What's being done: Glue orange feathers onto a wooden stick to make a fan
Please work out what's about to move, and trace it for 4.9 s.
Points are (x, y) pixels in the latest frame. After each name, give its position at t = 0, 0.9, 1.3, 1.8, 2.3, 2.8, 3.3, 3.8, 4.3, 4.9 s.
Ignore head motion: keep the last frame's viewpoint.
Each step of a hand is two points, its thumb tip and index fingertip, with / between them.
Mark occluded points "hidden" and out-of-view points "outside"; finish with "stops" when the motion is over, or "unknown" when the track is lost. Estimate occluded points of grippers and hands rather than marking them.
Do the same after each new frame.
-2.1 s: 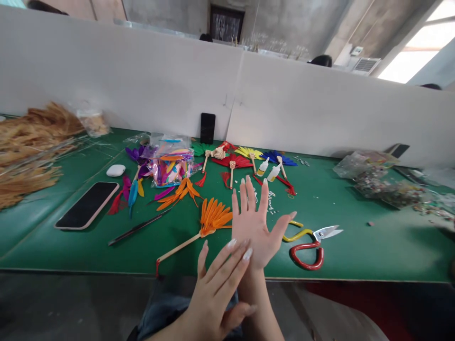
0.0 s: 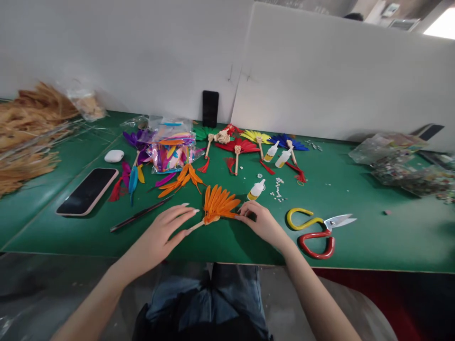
left hand: (187, 230)/(197, 213) (200, 230)/(210, 206) (205, 241)/(213, 212) (205, 243)/(213, 215) unknown
right hand: (238, 216)/(242, 219) (240, 212)/(240, 203) (237, 211)/(237, 203) (236, 209)/(235, 198) (236, 207)/(230, 194) (237, 206)/(231, 194) (236, 205)/(231, 193) (236, 205)/(232, 193) (237, 201)/(236, 198) (237, 202)/(241, 206)

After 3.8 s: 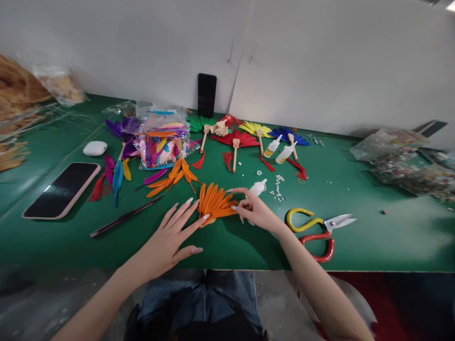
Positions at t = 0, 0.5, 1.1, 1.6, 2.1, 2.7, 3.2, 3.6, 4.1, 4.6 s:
right hand: (233, 207)/(229, 193) (235, 203)/(233, 199) (235, 203)/(238, 207) (235, 200)/(238, 205) (235, 197)/(238, 203) (235, 196)/(236, 201) (245, 203)/(247, 202) (248, 208)/(250, 222) (219, 251)/(220, 266) (198, 238)/(192, 247)

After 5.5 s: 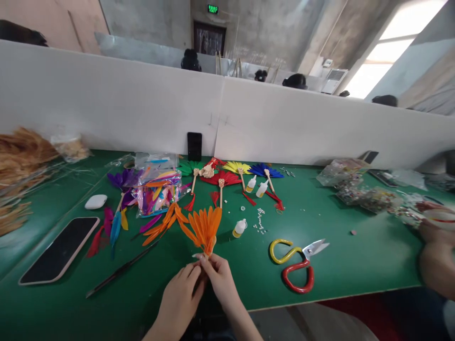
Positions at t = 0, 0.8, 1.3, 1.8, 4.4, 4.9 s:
orange feather fan with wooden handle: (206, 239) (199, 230) (202, 223) (200, 238) stops
left hand: (200, 275)/(204, 273) (203, 263)/(201, 271) (202, 251)/(198, 260) (198, 259)/(190, 271) (197, 173)/(201, 168) (197, 204)/(203, 197)
right hand: (201, 256)/(194, 259) (199, 244)/(194, 249) (200, 235)/(195, 241) (223, 192)/(229, 195) unknown

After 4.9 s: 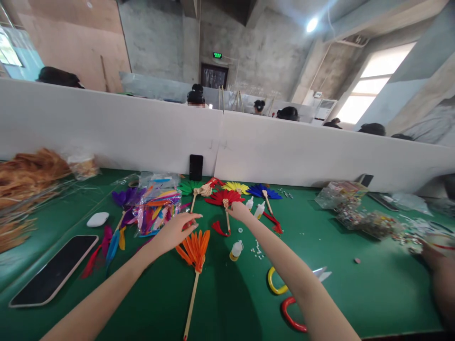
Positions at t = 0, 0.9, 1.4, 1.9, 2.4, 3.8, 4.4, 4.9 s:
single orange feather: hidden hidden hidden hidden hidden (203, 273) (208, 305) (218, 322)
left hand: (195, 224)/(202, 217) (154, 292)/(149, 280) outside/(246, 323) (136, 274)/(137, 268) (163, 248)/(154, 252) (197, 280)/(201, 279) (202, 310)/(212, 298) (196, 321)/(213, 317)
right hand: (226, 209)/(228, 206) (236, 224)/(234, 235) (208, 221)/(206, 227) (223, 252)/(219, 266) (209, 272)/(208, 279) (213, 248)/(213, 245) (205, 232)/(209, 238) (205, 232)/(212, 236)

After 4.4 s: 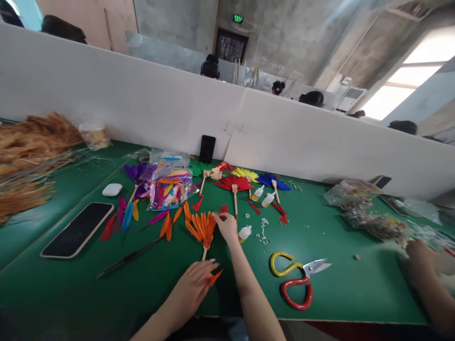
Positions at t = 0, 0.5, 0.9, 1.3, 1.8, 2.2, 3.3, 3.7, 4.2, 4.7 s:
single orange feather: (215, 278) (222, 292) (222, 291) (222, 289) (222, 289) (209, 257) (209, 249) (207, 244) (202, 243) (200, 242)
left hand: (209, 280)/(219, 272) (202, 288)/(218, 287) (201, 289)/(219, 286) (204, 288)/(220, 285) (208, 287)/(220, 283) (197, 262)/(211, 246) (199, 258)/(213, 244) (197, 257)/(209, 247) (195, 254)/(205, 240) (197, 254)/(209, 240)
right hand: (213, 214)/(217, 219) (213, 213)/(219, 217) (214, 213)/(220, 215) (216, 216)/(218, 214) stops

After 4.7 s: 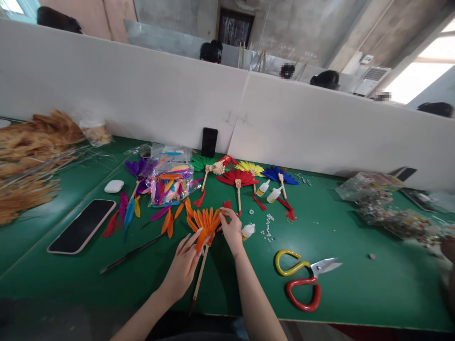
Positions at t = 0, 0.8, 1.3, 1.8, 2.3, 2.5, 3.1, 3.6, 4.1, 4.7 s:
single orange feather: (201, 240) (202, 239) (202, 238) (204, 238) (207, 243) (208, 244) (213, 247) (214, 248) (215, 250) (209, 246)
left hand: (198, 252)/(210, 238) (199, 251)/(210, 237) (199, 251)/(209, 240) (200, 251)/(210, 239) (201, 254)/(211, 249) (202, 255)/(212, 248) (202, 256)/(216, 242) (202, 256)/(216, 240) (203, 256)/(218, 244) (201, 256)/(214, 240)

